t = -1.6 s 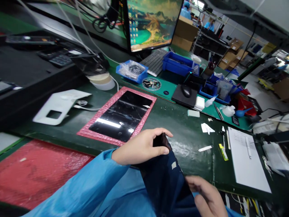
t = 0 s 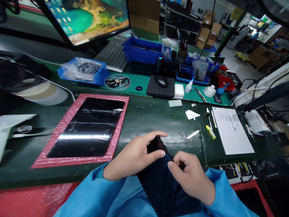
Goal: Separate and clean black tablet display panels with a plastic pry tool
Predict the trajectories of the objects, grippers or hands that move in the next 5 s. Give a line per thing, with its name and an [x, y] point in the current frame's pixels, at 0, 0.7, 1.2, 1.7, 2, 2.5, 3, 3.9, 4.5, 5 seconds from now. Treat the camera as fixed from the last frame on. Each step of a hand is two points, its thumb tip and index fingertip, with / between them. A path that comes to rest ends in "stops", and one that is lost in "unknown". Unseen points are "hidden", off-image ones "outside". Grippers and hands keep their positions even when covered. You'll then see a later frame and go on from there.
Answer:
black tablet display panel: [163, 184] [160, 167] [164, 158] [159, 147] [155, 143] [154, 141] [154, 143] [157, 151] stops
flat gray-white pry tool with green edge: [175, 103] [175, 103] [175, 103] [175, 103] [175, 103] [176, 106] [179, 114] [163, 119] [163, 120] [163, 125]
left hand: [164, 151]/[167, 136] [154, 135]/[156, 123] [155, 129]/[157, 116] [160, 101]/[156, 117] [148, 99]/[147, 114] [152, 98]/[152, 114] [155, 101]/[151, 115] [163, 104]/[161, 119] stops
right hand: [168, 162]/[176, 171] [201, 183]/[173, 159] unknown

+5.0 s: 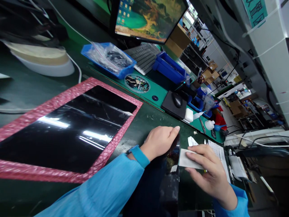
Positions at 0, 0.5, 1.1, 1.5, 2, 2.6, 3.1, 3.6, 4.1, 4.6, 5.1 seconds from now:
flat gray-white pry tool with green edge: [190, 159] [190, 158] [191, 158] [192, 172] [191, 153] [194, 151] [190, 153] [193, 165] [191, 163] [193, 158] [191, 165]
right hand: [188, 166]/[184, 155] [187, 163]/[184, 152] [188, 163]/[186, 154] [188, 177]/[185, 167] [186, 156]/[185, 148] [189, 156]/[190, 146] [186, 157]/[185, 147] [189, 171]/[188, 160] [188, 168]/[186, 158] [189, 163]/[189, 152] [188, 169]/[185, 160]

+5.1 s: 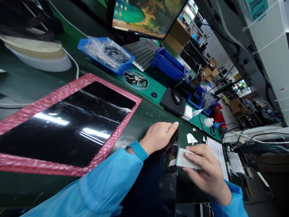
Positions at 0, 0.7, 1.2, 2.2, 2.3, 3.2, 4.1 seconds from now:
black tablet display panel: [156, 178] [155, 178] [155, 179] [155, 178] [158, 178] [169, 173] [157, 174]
flat gray-white pry tool with green edge: [188, 159] [188, 147] [189, 171] [202, 167] [201, 150] [193, 146] [195, 148]
left hand: [177, 122]/[168, 138] [177, 122]/[168, 137] [176, 122]/[167, 136] [176, 123]/[167, 137] [175, 123]/[167, 138] [178, 131]/[168, 147] [174, 132]/[167, 145]
right hand: [186, 164]/[183, 155] [185, 151]/[184, 142] [187, 175]/[183, 164] [197, 171]/[195, 159] [196, 153]/[196, 145] [184, 162]/[183, 153] [191, 144]/[190, 139]

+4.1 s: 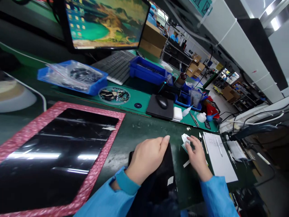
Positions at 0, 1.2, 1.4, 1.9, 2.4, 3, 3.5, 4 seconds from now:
black tablet display panel: [156, 186] [156, 186] [154, 191] [156, 190] [157, 190] [156, 190] [158, 182] [160, 180]
small white cleaning cloth: [186, 139] [180, 163] [173, 166] [179, 204] [173, 162] [194, 204] [180, 141] [180, 141]
left hand: [166, 138]/[162, 152] [163, 136]/[160, 150] [164, 136]/[160, 150] [164, 134]/[160, 149] [165, 136]/[162, 150] [162, 133]/[160, 150] [158, 132]/[153, 149] [156, 132]/[152, 149]
right hand: [187, 144]/[186, 139] [181, 160]/[181, 159] [171, 162]/[168, 163] [178, 202]/[173, 205] [171, 155]/[167, 158] [191, 200]/[189, 202] [182, 199]/[178, 175] [178, 193]/[178, 177]

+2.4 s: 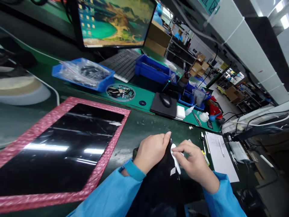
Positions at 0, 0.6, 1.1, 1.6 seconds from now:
black tablet display panel: [159, 184] [158, 184] [161, 176] [162, 175]
small white cleaning cloth: [175, 158] [195, 197] [182, 138] [182, 138]
left hand: [168, 133]/[164, 147] [165, 130]/[162, 146] [161, 129]/[156, 145] [160, 128]/[155, 144]
right hand: [173, 152]/[170, 154] [192, 195]/[190, 197] [184, 193]/[180, 170] [179, 188]/[180, 173]

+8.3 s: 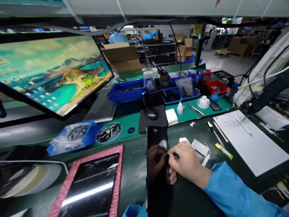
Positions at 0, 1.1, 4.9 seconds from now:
black tablet display panel: [159, 175] [147, 171] [127, 177]
right hand: [171, 154]/[169, 158] [174, 149]/[172, 152] [164, 162]/[165, 171]

